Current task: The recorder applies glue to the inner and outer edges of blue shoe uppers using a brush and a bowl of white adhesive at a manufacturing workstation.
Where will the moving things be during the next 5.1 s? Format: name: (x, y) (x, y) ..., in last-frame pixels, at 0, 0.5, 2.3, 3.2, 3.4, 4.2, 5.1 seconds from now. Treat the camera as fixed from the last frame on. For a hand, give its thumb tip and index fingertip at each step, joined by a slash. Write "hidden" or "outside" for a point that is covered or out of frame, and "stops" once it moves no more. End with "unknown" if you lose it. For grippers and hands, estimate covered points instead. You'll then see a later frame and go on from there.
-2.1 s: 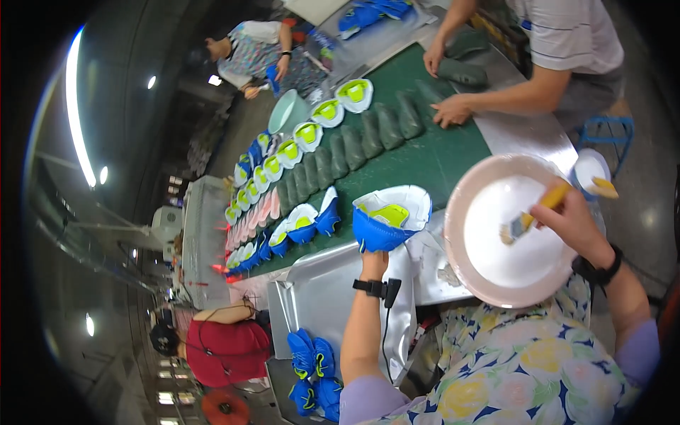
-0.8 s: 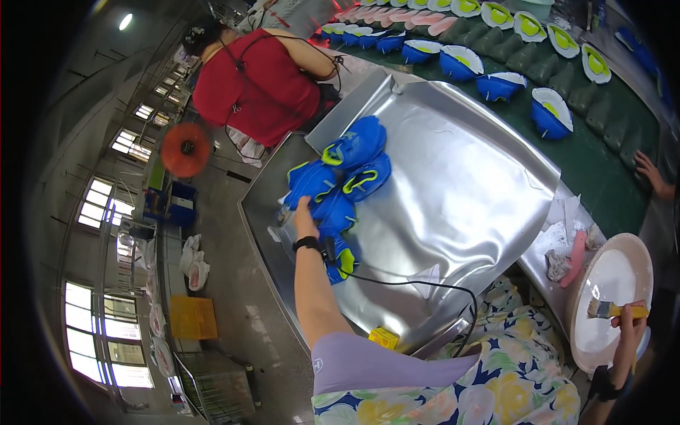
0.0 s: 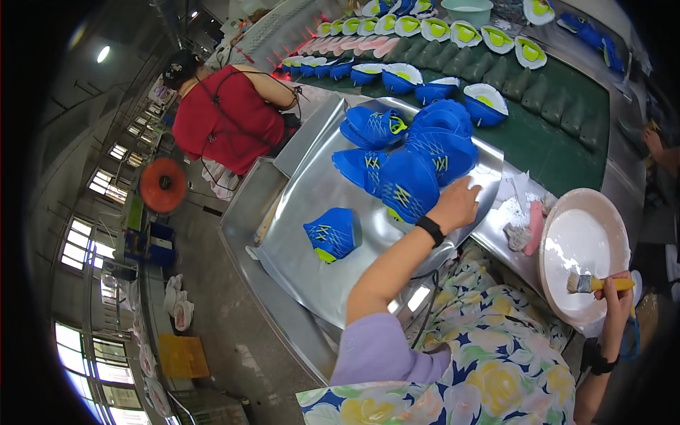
yellow-handled glue brush: (599, 284) (596, 280) (612, 245) (628, 261) (623, 256) (625, 255) (625, 277)
blue shoe upper: (409, 186) (423, 178) (553, 186) (540, 228) (537, 263) (555, 244) (530, 154)
left hand: (469, 200)/(472, 190) (422, 214)/(443, 208) (554, 184)/(554, 156) (547, 191)/(550, 189) (547, 231)/(550, 229) (554, 196)/(561, 198) (514, 144)/(514, 137)
right hand: (610, 277)/(610, 281) (604, 276)/(606, 278) (620, 238)/(610, 245) (624, 264)/(631, 258) (613, 274)/(621, 264) (620, 266)/(625, 263) (628, 272)/(629, 277)

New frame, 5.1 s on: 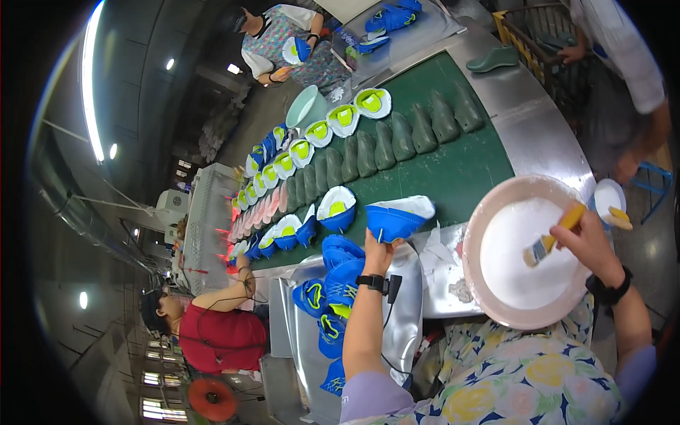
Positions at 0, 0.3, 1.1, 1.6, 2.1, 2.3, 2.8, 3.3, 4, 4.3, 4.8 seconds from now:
yellow-handled glue brush: (555, 235) (552, 241) (521, 276) (522, 223) (540, 225) (531, 246) (546, 267) (531, 253) (541, 227) (554, 223) (567, 263)
blue shoe upper: (398, 219) (365, 203) stops
blue shoe upper: (344, 287) (348, 286) (358, 282) (453, 278) (444, 241) (438, 236) (465, 292) (467, 308) (492, 291) (492, 299) (490, 275)
left hand: (382, 224)/(380, 216) (358, 219)/(345, 211) (356, 296)/(347, 284) (430, 262)/(437, 247) (435, 244)/(430, 227) (428, 244)/(423, 227) (449, 266)/(470, 259) (462, 276)/(477, 267) (471, 264)/(483, 253) (470, 259)/(481, 247) (458, 243)/(467, 232)
right hand: (553, 229)/(560, 227) (554, 238)/(561, 234) (520, 282)/(523, 273) (519, 232)/(528, 221) (535, 220)/(537, 225) (527, 238)/(530, 247) (536, 286)/(547, 268) (526, 264)/(532, 251) (536, 237)/(545, 225) (550, 225)/(553, 219) (565, 278)/(568, 271)

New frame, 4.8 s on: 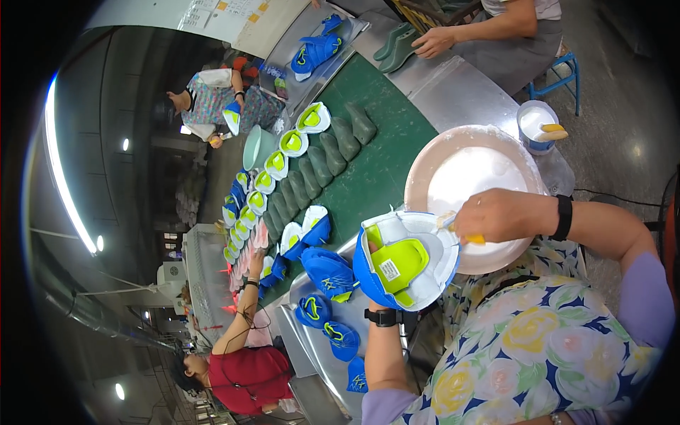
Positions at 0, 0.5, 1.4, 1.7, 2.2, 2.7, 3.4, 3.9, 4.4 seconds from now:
yellow-handled glue brush: (462, 232) (473, 175) (490, 187) (488, 179) (476, 214) (493, 194) (462, 148) (482, 167) (474, 204)
blue shoe upper: (407, 260) (366, 227) (329, 218) stops
blue shoe upper: (328, 273) (328, 273) (328, 273) (329, 273) (317, 293) (332, 305) (414, 231) (406, 201) (449, 225)
left hand: (365, 243)/(375, 231) (343, 230)/(345, 222) (326, 230)/(314, 220) (339, 296)/(330, 276) (316, 300)/(301, 296) (323, 303)/(320, 297) (378, 232)/(380, 208) (376, 220)/(365, 203) (411, 213)/(412, 198)
right hand: (466, 246)/(464, 239) (472, 170)/(474, 168) (488, 177)/(490, 177) (489, 175)/(490, 172) (479, 226)/(476, 215) (495, 200)/(496, 189) (455, 167)/(464, 150) (475, 165)/(480, 169) (486, 201)/(472, 196)

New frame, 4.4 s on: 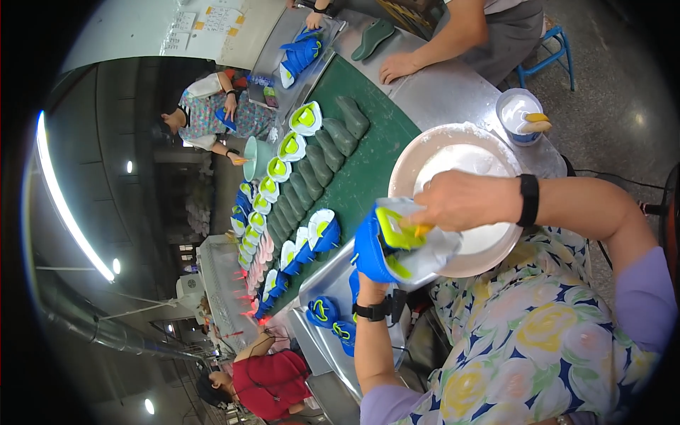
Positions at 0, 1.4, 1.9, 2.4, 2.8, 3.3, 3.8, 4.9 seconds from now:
yellow-handled glue brush: (419, 228) (436, 215) (439, 211) (495, 165) (483, 185) (493, 184) (462, 171) (452, 153)
blue shoe upper: (404, 244) (410, 323) (337, 319) (312, 212) (307, 217) (313, 256) stops
blue shoe upper: (361, 295) (361, 295) (361, 295) (361, 295) (361, 295) (361, 295) (380, 276) (388, 201)
left hand: (372, 235)/(377, 218) (378, 239)/(396, 219) (360, 229)/(374, 208) (344, 209)/(329, 207) (345, 218)/(334, 217) (335, 220)/(322, 220) (386, 289)/(389, 272) (379, 201)/(370, 189)
right hand: (431, 225)/(417, 221) (444, 221)/(437, 214) (446, 213)/(436, 211) (500, 171)/(497, 159) (487, 192)/(485, 181) (496, 189)/(495, 180) (463, 176)/(465, 171) (445, 148)/(452, 151)

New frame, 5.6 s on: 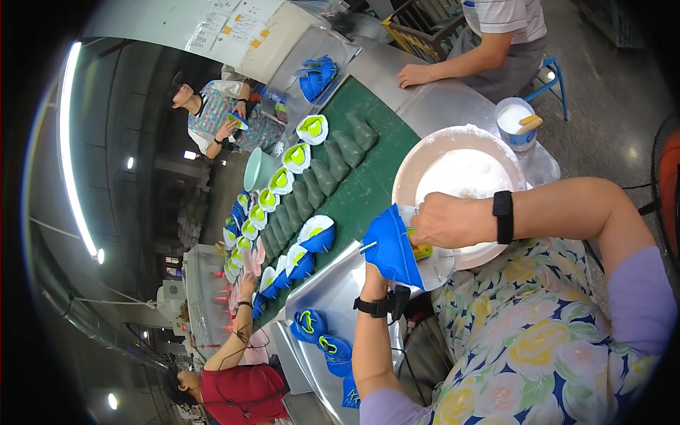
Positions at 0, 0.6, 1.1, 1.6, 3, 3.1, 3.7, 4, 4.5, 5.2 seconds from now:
yellow-handled glue brush: (414, 234) (385, 248) (411, 193) (416, 222) (423, 177) (433, 188) (425, 177) (445, 203) (445, 179) (507, 160)
blue shoe upper: (406, 248) (420, 261) (411, 251) (402, 249) (399, 258) (392, 256) (395, 261) (387, 256) (367, 235) (315, 233)
blue shoe upper: (351, 391) (351, 391) (351, 391) (351, 391) (351, 391) (351, 391) (351, 391) (351, 391) (351, 391) (374, 369)
left hand: (401, 233)/(398, 220) (399, 234)/(415, 220) (390, 231)/(406, 217) (384, 231)/(400, 216) (354, 231)/(380, 213) (349, 234)/(376, 216) (345, 232)/(367, 215) (343, 231)/(363, 213) (338, 240)/(345, 230) (304, 290)/(288, 291)
right hand: (428, 238)/(415, 238) (392, 260)/(386, 248) (409, 202)/(411, 188) (422, 232)/(418, 221) (416, 188)/(429, 173) (427, 193)/(441, 179) (429, 188)/(437, 175) (439, 212)/(449, 199) (443, 180)/(450, 172) (505, 148)/(507, 145)

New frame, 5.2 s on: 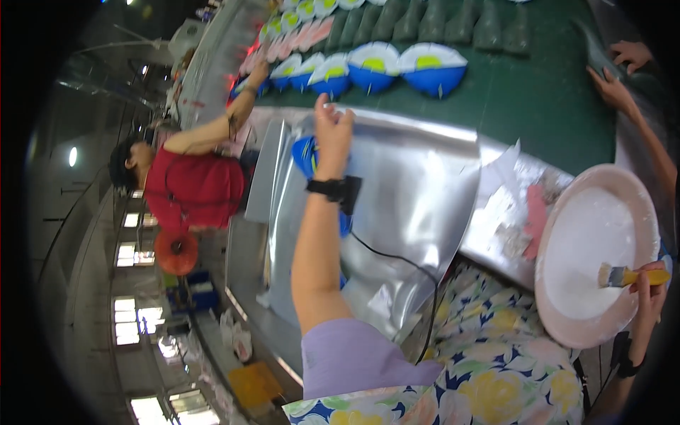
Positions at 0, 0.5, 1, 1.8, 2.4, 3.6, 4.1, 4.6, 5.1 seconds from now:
yellow-handled glue brush: (633, 276) (616, 294) (612, 311) (613, 267) (629, 254) (571, 253) (590, 255) (643, 263) (619, 264)
blue shoe upper: (354, 258) (372, 248) (430, 192) (423, 189) (438, 163) (503, 149) (486, 132) (496, 141) (497, 148)
blue shoe upper: (328, 216) (328, 216) (335, 205) (448, 144) stops
left hand: (348, 117)/(324, 103) (358, 245)/(343, 227) (325, 188)/(306, 181) (414, 226)/(441, 224) (447, 178)/(459, 155) (520, 205)/(527, 180) (494, 180)/(497, 156) (522, 206)/(524, 189) (522, 211)/(523, 185)
right hand: (643, 273)/(644, 272) (620, 293)/(625, 287) (616, 310)/(623, 305) (609, 267)/(613, 265) (622, 261)/(630, 257) (582, 260)/(576, 240) (579, 272)/(586, 256) (640, 268)/(644, 263) (628, 261)/(623, 254)

